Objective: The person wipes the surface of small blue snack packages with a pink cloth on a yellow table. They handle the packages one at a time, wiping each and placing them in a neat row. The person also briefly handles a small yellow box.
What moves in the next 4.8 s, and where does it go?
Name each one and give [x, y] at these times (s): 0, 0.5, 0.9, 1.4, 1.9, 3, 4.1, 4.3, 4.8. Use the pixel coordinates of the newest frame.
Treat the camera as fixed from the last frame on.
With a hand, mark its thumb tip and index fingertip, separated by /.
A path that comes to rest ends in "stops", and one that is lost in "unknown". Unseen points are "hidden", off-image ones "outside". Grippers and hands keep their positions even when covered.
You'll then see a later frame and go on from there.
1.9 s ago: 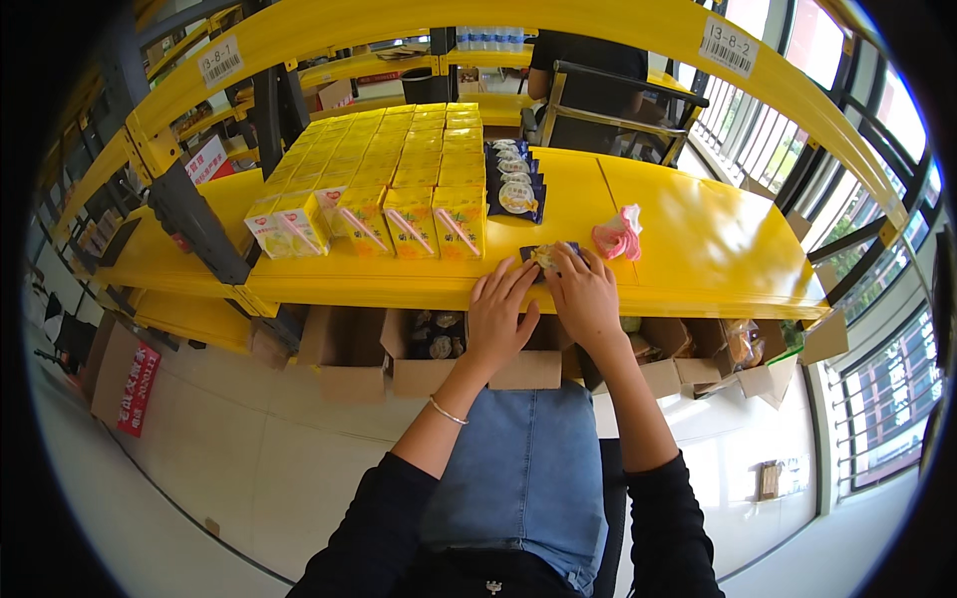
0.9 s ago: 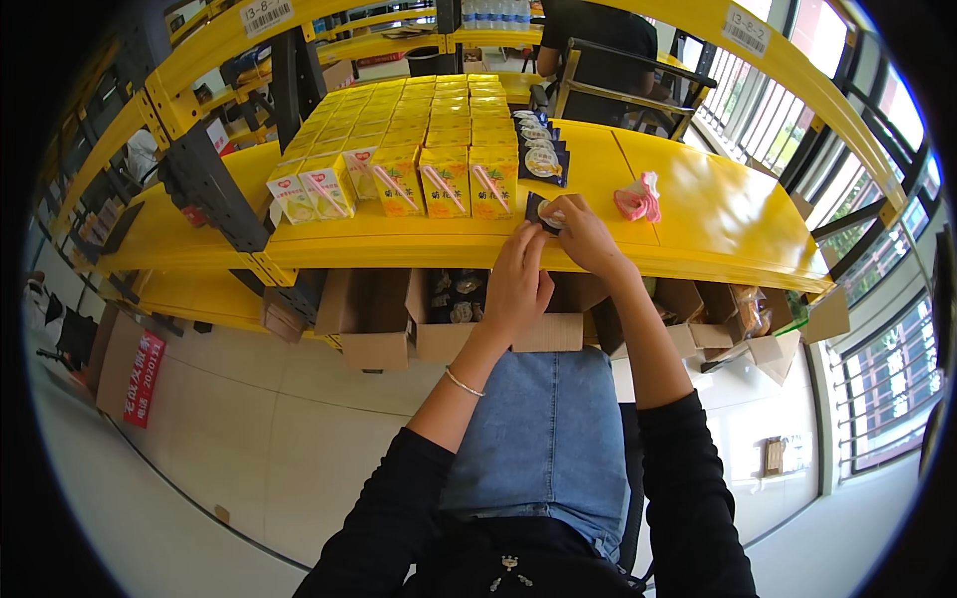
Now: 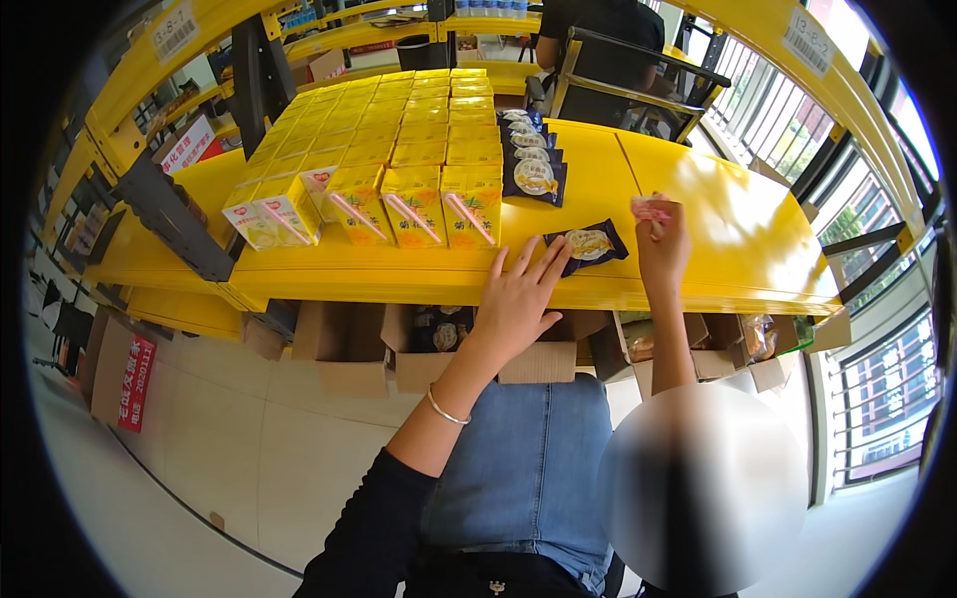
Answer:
dark blue snack packet: [586, 245] [592, 239] [637, 220] [624, 228] [609, 245] [585, 243] [582, 245] [574, 252] [573, 267]
pink and white cloth: [650, 211] [544, 244] [599, 224] [632, 213] [564, 240] [618, 251] [618, 226] [612, 239] [596, 235]
left hand: [556, 309]/[565, 244] [548, 300]/[548, 269] [551, 304]/[559, 260] [550, 305]/[564, 255] [550, 307]/[555, 260] [549, 303]/[567, 263] [545, 297]/[564, 272] [564, 288]/[559, 263] [562, 254]/[546, 259]
right hand: [639, 222]/[645, 205] [555, 268]/[543, 242] [605, 238]/[594, 228] [636, 214]/[627, 195] [573, 260]/[564, 238] [633, 281]/[615, 255] [619, 247]/[616, 227] [618, 259]/[617, 241] [598, 259]/[596, 234]

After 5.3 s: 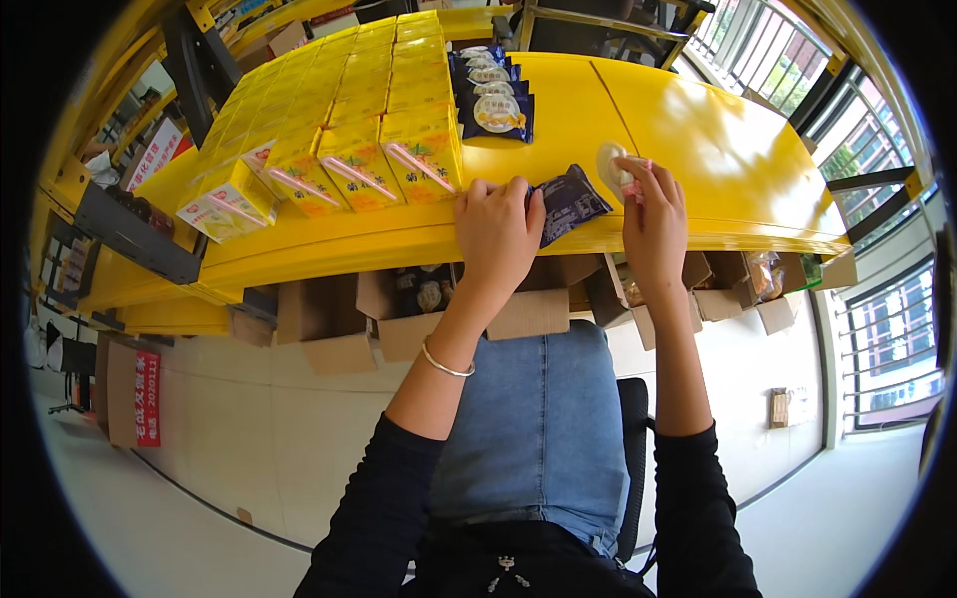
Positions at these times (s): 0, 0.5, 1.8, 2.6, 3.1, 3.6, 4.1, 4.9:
pink and white cloth: [619, 173] [566, 217] [619, 202] [595, 179] [622, 153] [622, 160] [639, 168] [580, 182]
left hand: [541, 191]/[523, 203] [540, 197]/[523, 206] [548, 194]/[541, 181] [546, 195]/[520, 216] stops
right hand: [627, 203]/[612, 168] [595, 252]/[571, 216] [619, 224]/[603, 196] [620, 198]/[607, 167] [622, 189]/[619, 164] [612, 194]/[612, 169] [620, 200]/[620, 176] [592, 263]/[582, 224]

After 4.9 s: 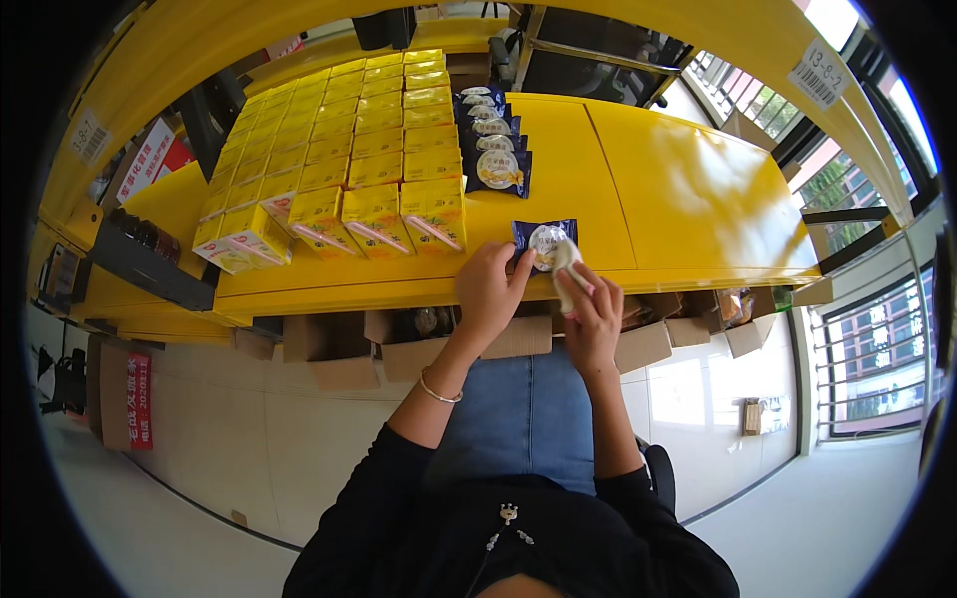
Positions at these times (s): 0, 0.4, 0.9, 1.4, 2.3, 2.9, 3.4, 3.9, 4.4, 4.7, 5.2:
dark blue snack packet: [546, 245] [545, 245] [538, 243] [540, 248] [522, 202] [505, 183] [497, 185] [498, 189] stops
pink and white cloth: [567, 274] [625, 243] [581, 188] stops
left hand: [535, 250]/[511, 265] [528, 252]/[506, 266] [509, 249]/[501, 242] [502, 252]/[494, 250] [522, 257]/[496, 213] [528, 243]/[486, 198] [530, 249]/[500, 204] [531, 249]/[502, 207] [533, 249]/[511, 204] [507, 302]/[517, 289] [423, 311]/[422, 302]
right hand: [572, 303]/[565, 272] [610, 256]/[619, 223] [566, 238]/[570, 233] [570, 240]/[572, 231] [552, 192]/[557, 189] [534, 171]/[539, 169] [526, 175]/[532, 171] [541, 172]/[542, 165] [564, 183]/[558, 176] [539, 295]/[530, 288] [438, 322]/[432, 310]

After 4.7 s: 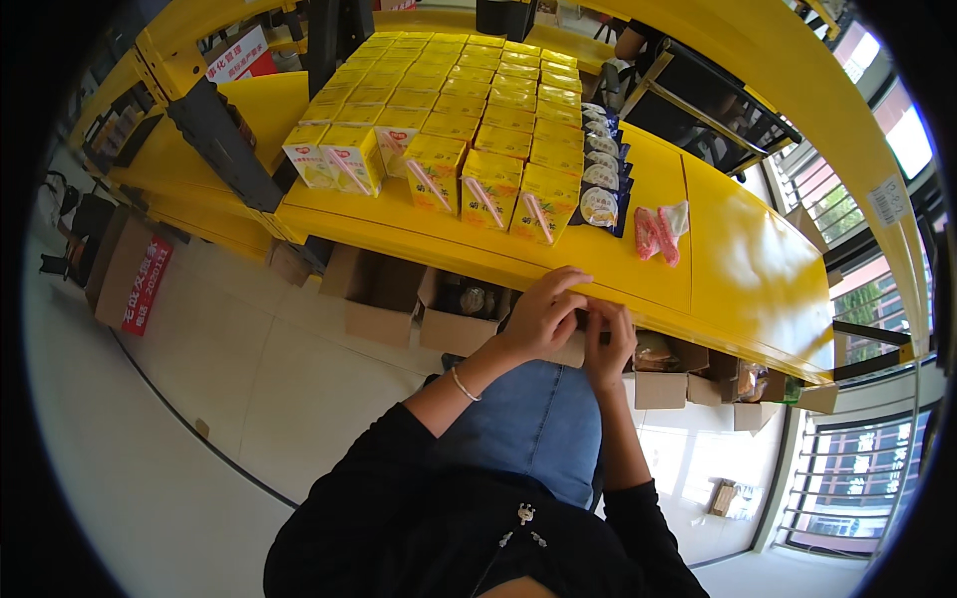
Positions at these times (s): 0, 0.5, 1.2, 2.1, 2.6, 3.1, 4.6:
pink and white cloth: [661, 232] [661, 232] [661, 232] [661, 232] [661, 232] [661, 232] [644, 277]
dark blue snack packet: hidden hidden hidden [547, 385] [635, 293] [634, 280] [628, 276]
left hand: [570, 306]/[585, 297] [469, 292]/[470, 284] [477, 275]/[475, 280] [544, 380]/[548, 361] [613, 283]/[614, 256] [609, 265]/[605, 251] [613, 263]/[608, 258]
right hand: [599, 310]/[595, 301] [483, 306]/[479, 293] [487, 282]/[483, 283] [552, 384]/[550, 370] [639, 294]/[641, 276] [664, 248]/[682, 228] [645, 290]/[649, 267]

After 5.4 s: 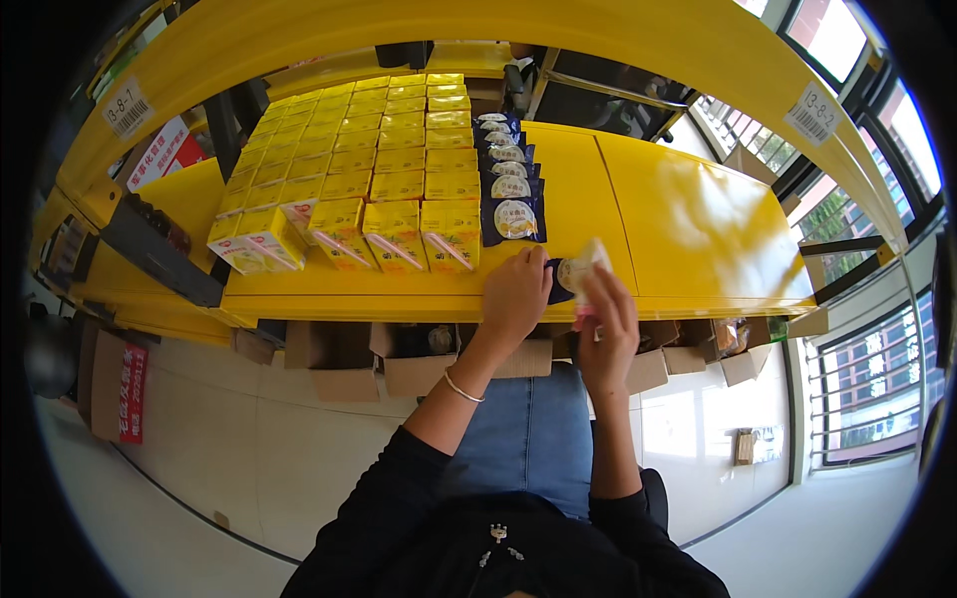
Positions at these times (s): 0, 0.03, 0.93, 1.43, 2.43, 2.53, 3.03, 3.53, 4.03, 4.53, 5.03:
pink and white cloth: [589, 281] [575, 281] [554, 275] [607, 271] [681, 306] [690, 295] [561, 300] [597, 281] [579, 280] [577, 312] [589, 317]
dark blue snack packet: [570, 277] [580, 276] [588, 277] [582, 282] [639, 275] [656, 271] [570, 276] [556, 288] [546, 294] [554, 286] [555, 285]
left hand: [549, 269]/[542, 264] [549, 270]/[542, 265] [545, 274]/[539, 260] [553, 272]/[546, 266] [558, 279]/[551, 280] [561, 279]/[553, 280] [540, 257]/[535, 283] [545, 260]/[528, 284] [542, 262]/[539, 272] [539, 257]/[533, 273] [537, 254]/[533, 271]
right hand: [595, 309]/[588, 279] [582, 314]/[572, 284] [561, 300]/[555, 266] [615, 285]/[620, 270] [669, 293]/[674, 288] [666, 291]/[676, 284] [548, 319]/[554, 290] [592, 279]/[596, 272] [575, 289]/[574, 264] [569, 330]/[572, 295] [577, 338]/[577, 303]

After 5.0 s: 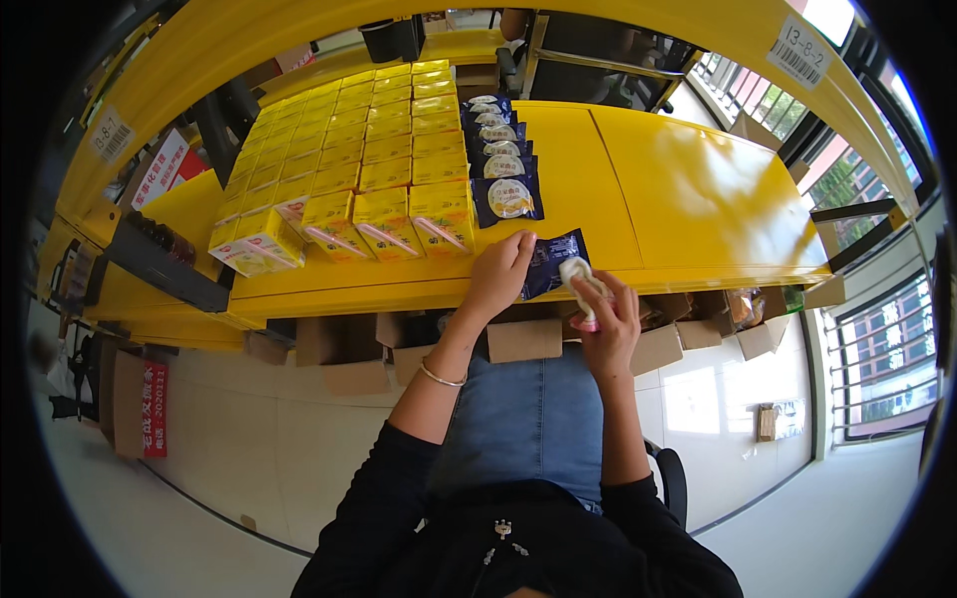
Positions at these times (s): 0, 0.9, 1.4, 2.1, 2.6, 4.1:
pink and white cloth: [582, 290] [643, 243] stops
dark blue snack packet: [555, 262] [553, 260] [569, 271] [581, 269] [557, 263] [517, 226]
left hand: [533, 232]/[532, 249] [526, 226]/[535, 236] [547, 252]/[549, 246] [552, 263]/[547, 257] [539, 257]/[536, 255] [506, 270]/[507, 251]
right hand: [581, 315]/[578, 279] [576, 273]/[571, 248] [591, 255]/[602, 270] [602, 235]/[605, 238] [607, 240]/[598, 224] [547, 215]/[548, 214]

